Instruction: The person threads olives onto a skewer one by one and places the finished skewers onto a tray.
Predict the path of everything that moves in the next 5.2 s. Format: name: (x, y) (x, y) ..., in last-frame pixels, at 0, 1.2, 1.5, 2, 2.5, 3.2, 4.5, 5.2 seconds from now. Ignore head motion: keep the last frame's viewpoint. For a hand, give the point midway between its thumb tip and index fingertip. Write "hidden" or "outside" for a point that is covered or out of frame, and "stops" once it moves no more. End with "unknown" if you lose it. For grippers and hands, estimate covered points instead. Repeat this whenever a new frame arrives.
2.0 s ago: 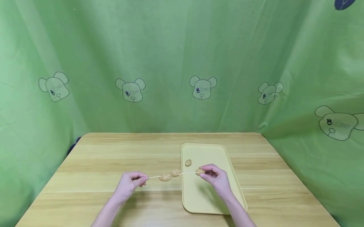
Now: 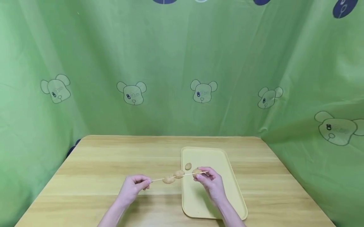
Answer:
wooden skewer with olives: (173, 177) (175, 179) (176, 180) (177, 180) (175, 178) (165, 174) stops
tan olive: (197, 172) (193, 174) (193, 176) (194, 176) (192, 175) (181, 169) (179, 171) (177, 169)
left hand: (161, 181) (162, 181) (163, 182) (165, 184) (163, 183) (152, 180) stops
right hand: (206, 171) (202, 174) (202, 175) (203, 175) (202, 173) (206, 160) (197, 167) (198, 166)

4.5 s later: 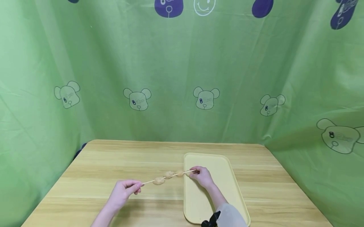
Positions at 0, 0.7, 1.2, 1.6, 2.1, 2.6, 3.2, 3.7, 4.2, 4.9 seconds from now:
tan olive: (189, 173) (190, 173) (192, 171) (192, 172) (196, 172) (199, 173) (199, 175) (198, 177) (196, 177) (196, 173)
right hand: (198, 172) (200, 171) (202, 170) (203, 171) (207, 171) (209, 170) (208, 172) (208, 174) (206, 175) (205, 175)

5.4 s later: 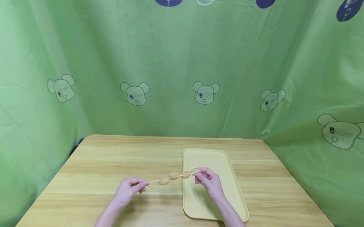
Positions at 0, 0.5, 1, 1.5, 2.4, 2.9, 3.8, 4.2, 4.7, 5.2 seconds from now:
wooden skewer with olives: (169, 178) (170, 179) (175, 183) (182, 186) (194, 185) (195, 173) (204, 168) (206, 173) (206, 175) (207, 176)
tan olive: (185, 175) (187, 175) (190, 175) (196, 176) (203, 170) (200, 159) (204, 156) (204, 162) stops
tan olive: (196, 172) (196, 172) (200, 171) (204, 170) (208, 163) (203, 152) (204, 150) (204, 156) stops
left hand: (157, 183) (159, 184) (165, 190) (173, 201) (190, 207) (198, 195) (215, 186) (218, 189) (219, 192) (220, 193)
right hand: (204, 172) (205, 171) (208, 170) (212, 168) (220, 163) (235, 169) (252, 194) (252, 198) stops

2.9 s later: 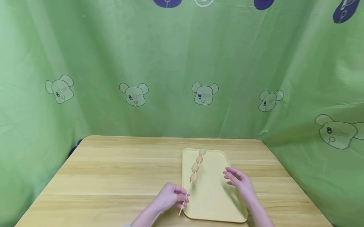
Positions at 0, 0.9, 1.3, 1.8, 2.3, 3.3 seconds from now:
wooden skewer with olives: (194, 173) (203, 168) (205, 173) (205, 176) stops
left hand: (197, 196) (214, 187) (217, 190) (218, 192) (219, 193) (211, 187)
right hand: (234, 169) (251, 194) (251, 198) (251, 199) (252, 198) (253, 193)

